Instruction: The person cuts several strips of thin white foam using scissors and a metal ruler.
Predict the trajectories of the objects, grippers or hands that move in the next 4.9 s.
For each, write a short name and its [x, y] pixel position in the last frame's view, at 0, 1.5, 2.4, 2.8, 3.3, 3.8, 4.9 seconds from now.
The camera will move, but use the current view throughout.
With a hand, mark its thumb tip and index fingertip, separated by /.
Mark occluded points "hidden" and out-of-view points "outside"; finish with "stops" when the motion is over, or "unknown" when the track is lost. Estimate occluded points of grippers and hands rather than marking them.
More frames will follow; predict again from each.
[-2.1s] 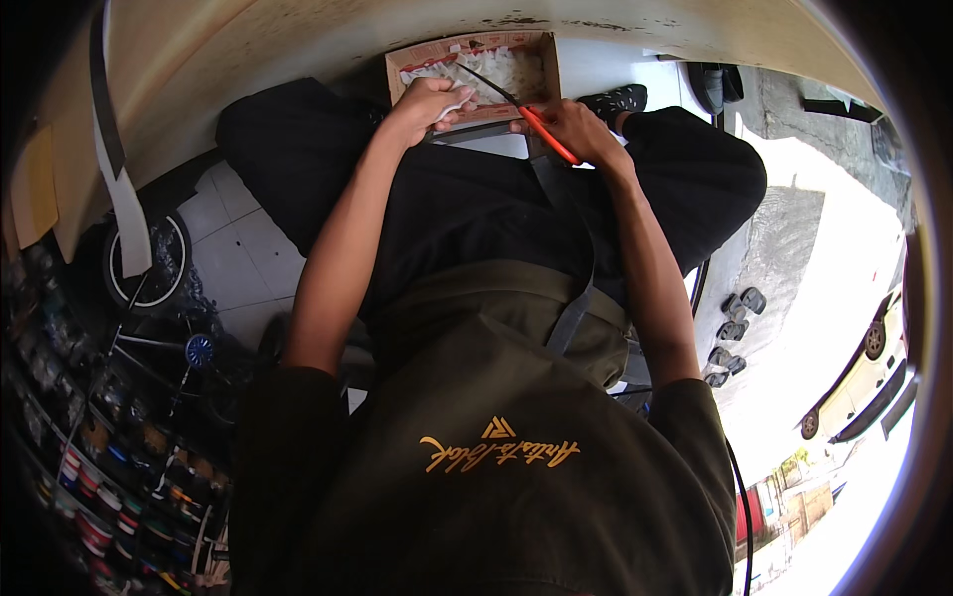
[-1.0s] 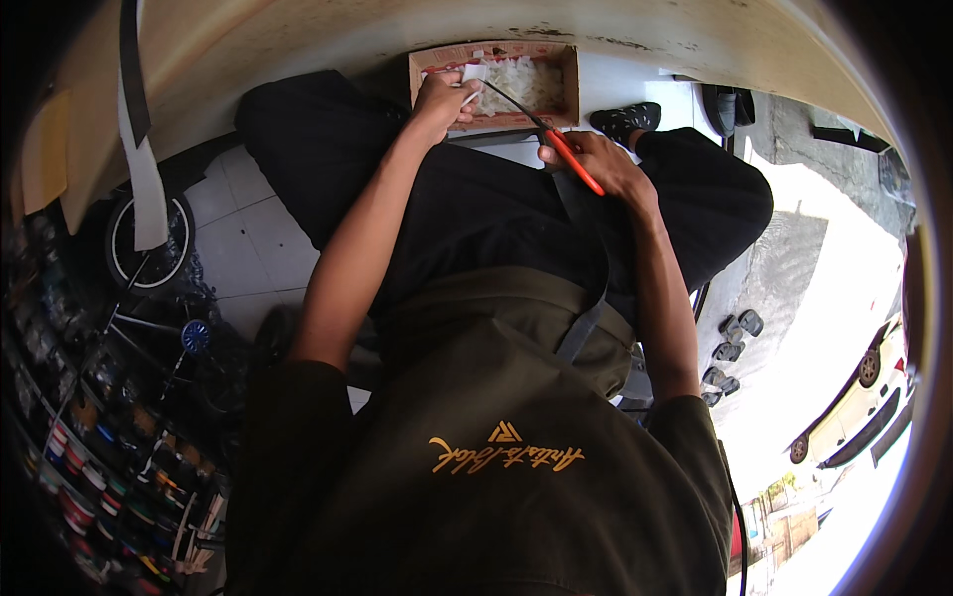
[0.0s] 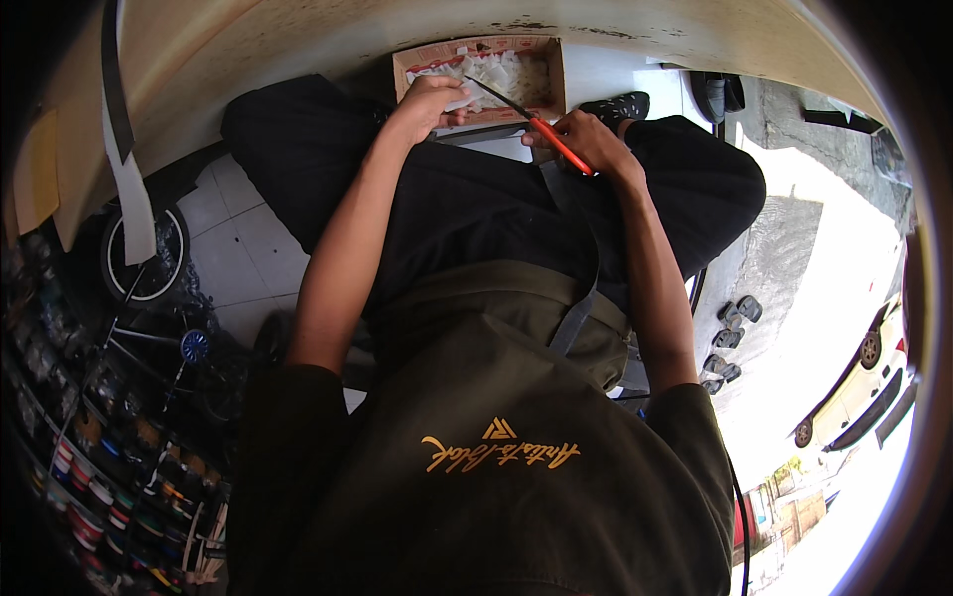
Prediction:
orange-handled scissors: [535, 121] [533, 114] [523, 110] [540, 108] [524, 109] [524, 111] [516, 107]
short white foam strip: [460, 98] [461, 76] [464, 79] [463, 73] [471, 72] [470, 85] hidden
left hand: [471, 91]/[470, 94] [460, 77]/[450, 70] [471, 78]/[466, 76] [465, 76]/[455, 74] [473, 73]/[467, 67] [481, 81]/[480, 76] [483, 88]/[484, 90]
right hand: [524, 142]/[554, 149] [522, 130]/[539, 137] [515, 127]/[537, 131] [530, 120]/[549, 131] [513, 122]/[530, 128] [511, 121]/[536, 139] [517, 113]/[527, 123]

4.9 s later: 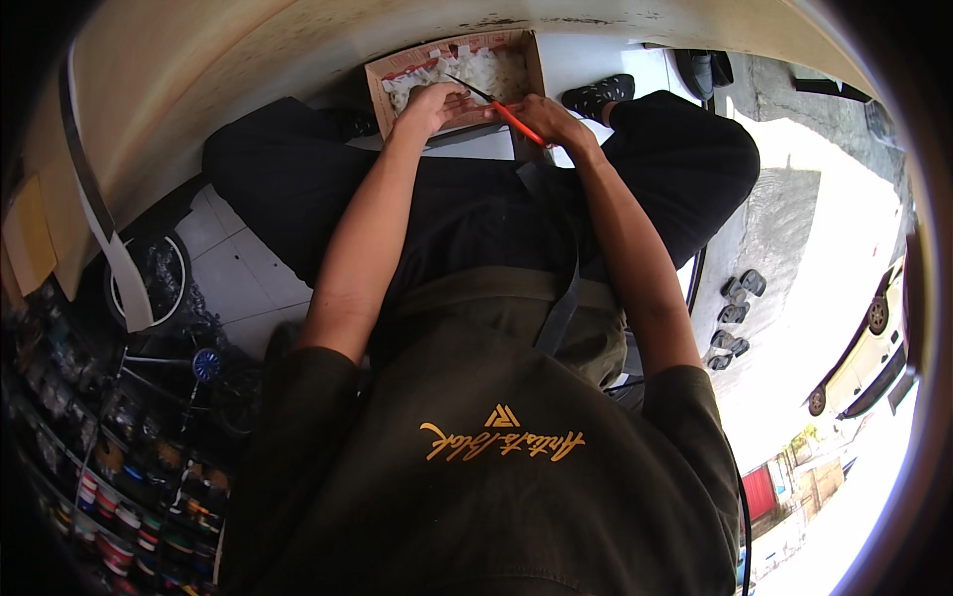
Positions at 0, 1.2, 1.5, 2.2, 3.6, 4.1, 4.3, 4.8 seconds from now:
orange-handled scissors: [496, 106] [489, 141] [483, 158] [539, 221] [306, 134] [330, 135] [356, 173] [388, 234]
long white foam strip: [115, 256] [98, 213] [81, 200] [159, 133] [208, 134] [179, 89] [194, 90] [218, 166]
metal ruler: [73, 142] [73, 142] hidden [115, 27] hidden hidden hidden hidden
left hand: [461, 88]/[462, 90] [86, 283]/[147, 217] [107, 188]/[150, 176] [180, 133]/[258, 106] [255, 256]/[255, 246] [152, 118]/[134, 97] [113, 125]/[101, 104] [92, 155]/[85, 140]
right hand: [496, 113]/[509, 120] [478, 167]/[516, 162] [473, 196]/[505, 175] [543, 303]/[540, 256] [288, 195]/[302, 186] [295, 184]/[317, 186] [321, 216]/[337, 218] [369, 276]/[396, 267]

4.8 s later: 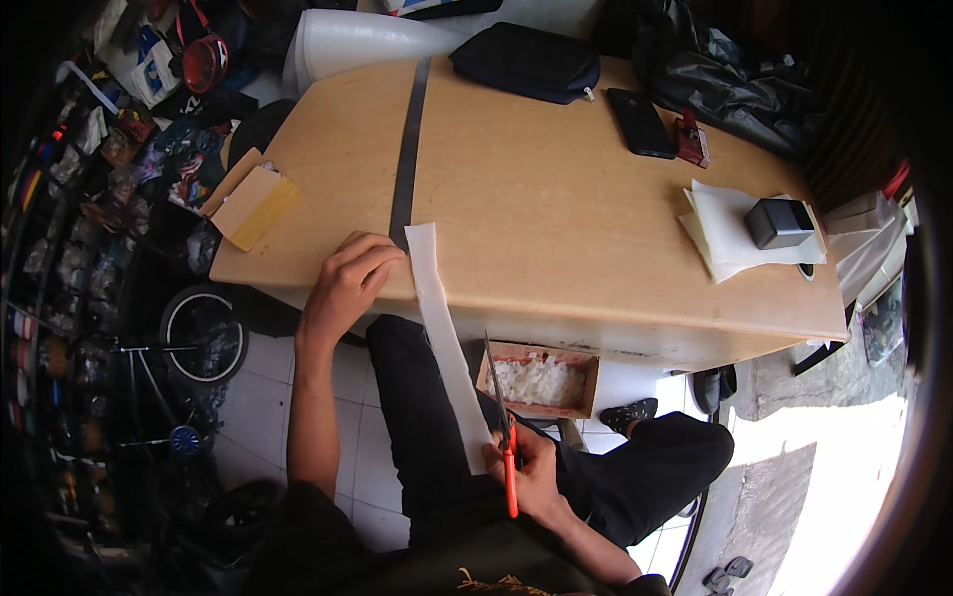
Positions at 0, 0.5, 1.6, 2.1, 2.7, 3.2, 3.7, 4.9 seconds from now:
orange-handled scissors: [506, 435] [518, 433] [526, 442] [565, 419] [576, 413] [571, 417] [565, 412] [563, 411]
long white foam strip: [445, 346] [453, 347] [377, 411] [461, 431] [471, 417] [485, 411] stops
metal ruler: [410, 149] [394, 151] [385, 205] stops
left hand: [388, 263]/[397, 252] [388, 273]/[386, 263] [382, 367]/[396, 380] [501, 408]/[503, 408] [526, 393]/[521, 403] [536, 375]/[536, 382] [537, 384]/[536, 389] [528, 394]/[525, 403]
right hand: [485, 452]/[498, 456] [494, 450]/[509, 456] [515, 460]/[524, 458] [561, 429]/[579, 430] [566, 427]/[579, 427] [562, 424]/[569, 433] [556, 418]/[566, 433] [555, 419]/[573, 433]

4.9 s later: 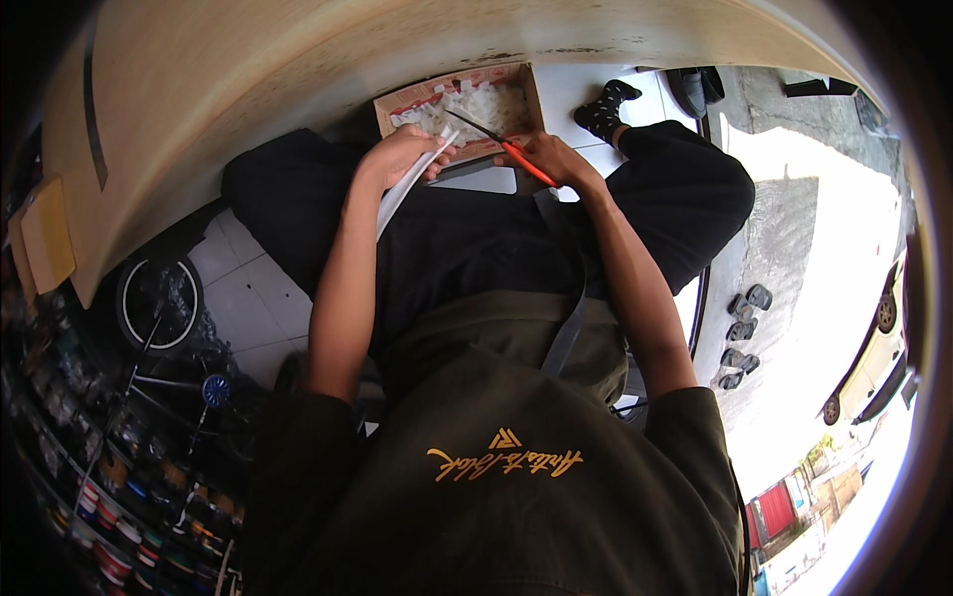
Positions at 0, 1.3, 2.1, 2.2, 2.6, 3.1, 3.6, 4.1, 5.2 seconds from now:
orange-handled scissors: [505, 145] [515, 162] [491, 153] [490, 151] [504, 141] [505, 130] [477, 138] [469, 139] [501, 160]
long white foam strip: [407, 182] [402, 188] [412, 186] [411, 185] [410, 188] [412, 186] [418, 205] [424, 199] [403, 192]
left hand: [449, 140]/[451, 153] [427, 122]/[435, 128] [446, 130]/[449, 137] [446, 130]/[449, 137] [448, 132]/[449, 141] [451, 135]/[453, 146] [465, 175]/[468, 160] [471, 172]/[466, 165] [445, 134]/[451, 145]
right hand: [497, 160]/[531, 169] [503, 185]/[533, 182] [482, 169]/[528, 177] [481, 170]/[529, 176] [495, 154]/[535, 154] [493, 142]/[530, 160] [472, 156]/[479, 180] [470, 162]/[478, 176] [489, 179]/[526, 184]

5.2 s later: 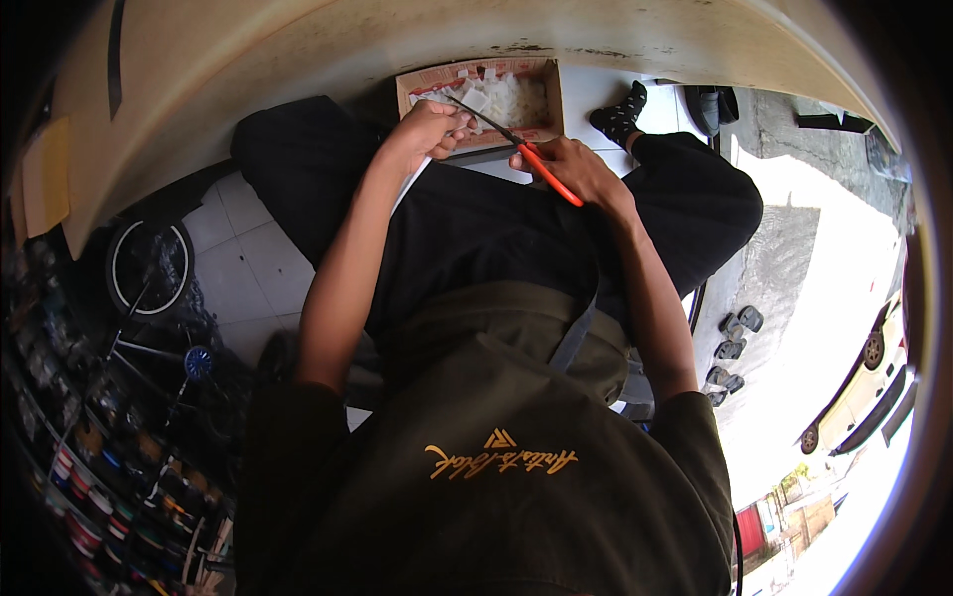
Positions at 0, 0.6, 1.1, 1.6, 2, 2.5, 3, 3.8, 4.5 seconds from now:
orange-handled scissors: [523, 148] [512, 129] [496, 127] [547, 160] [522, 150] [520, 141] [506, 132] [510, 125] [530, 157]
long white foam strip: [418, 170] [434, 184] [430, 192] [412, 175] [419, 175] [431, 181] [440, 199] [440, 198] [415, 178]
left hand: [469, 116]/[473, 128] [496, 157]/[489, 173] [490, 167]/[485, 182] [453, 118]/[457, 134] [466, 118]/[472, 132] [488, 145]/[486, 162] [498, 173]/[491, 188] [492, 172]/[489, 185] [458, 117]/[464, 134]
right hand: [510, 164]/[543, 175] [505, 148]/[512, 157] [496, 151]/[501, 152] [533, 182]/[562, 180] [514, 171]/[548, 176] [512, 157]/[530, 168] [503, 162]/[502, 157] [501, 155]/[504, 157] [520, 182]/[543, 171]

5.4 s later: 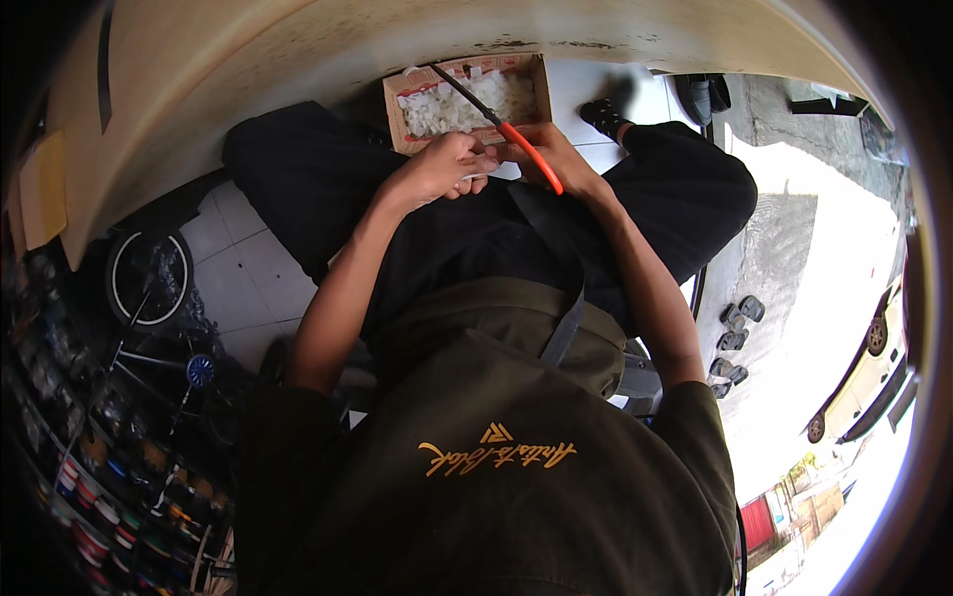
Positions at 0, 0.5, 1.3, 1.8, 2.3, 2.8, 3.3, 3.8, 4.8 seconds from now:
orange-handled scissors: [503, 127] [505, 121] [528, 150] [513, 145] [503, 127] [511, 127] [548, 150] [538, 131] [534, 126]
long white foam strip: [454, 180] [435, 186] [420, 161] [428, 166] [470, 178] [449, 185] [440, 135] [451, 97] [489, 117]
left hand: [498, 161]/[492, 168] [474, 163]/[470, 176] [447, 105]/[455, 117] [463, 119]/[468, 134] [501, 162]/[491, 172] [475, 172]/[469, 186] [454, 109]/[460, 120] [463, 85]/[463, 91] [500, 105]/[499, 109]
right hand: [497, 150]/[504, 159] [493, 144]/[506, 151] [516, 171]/[544, 169] [502, 163]/[540, 168] [500, 152]/[504, 162] [509, 153]/[515, 150] [537, 169]/[556, 169] [525, 144]/[541, 152] [524, 121]/[548, 157]

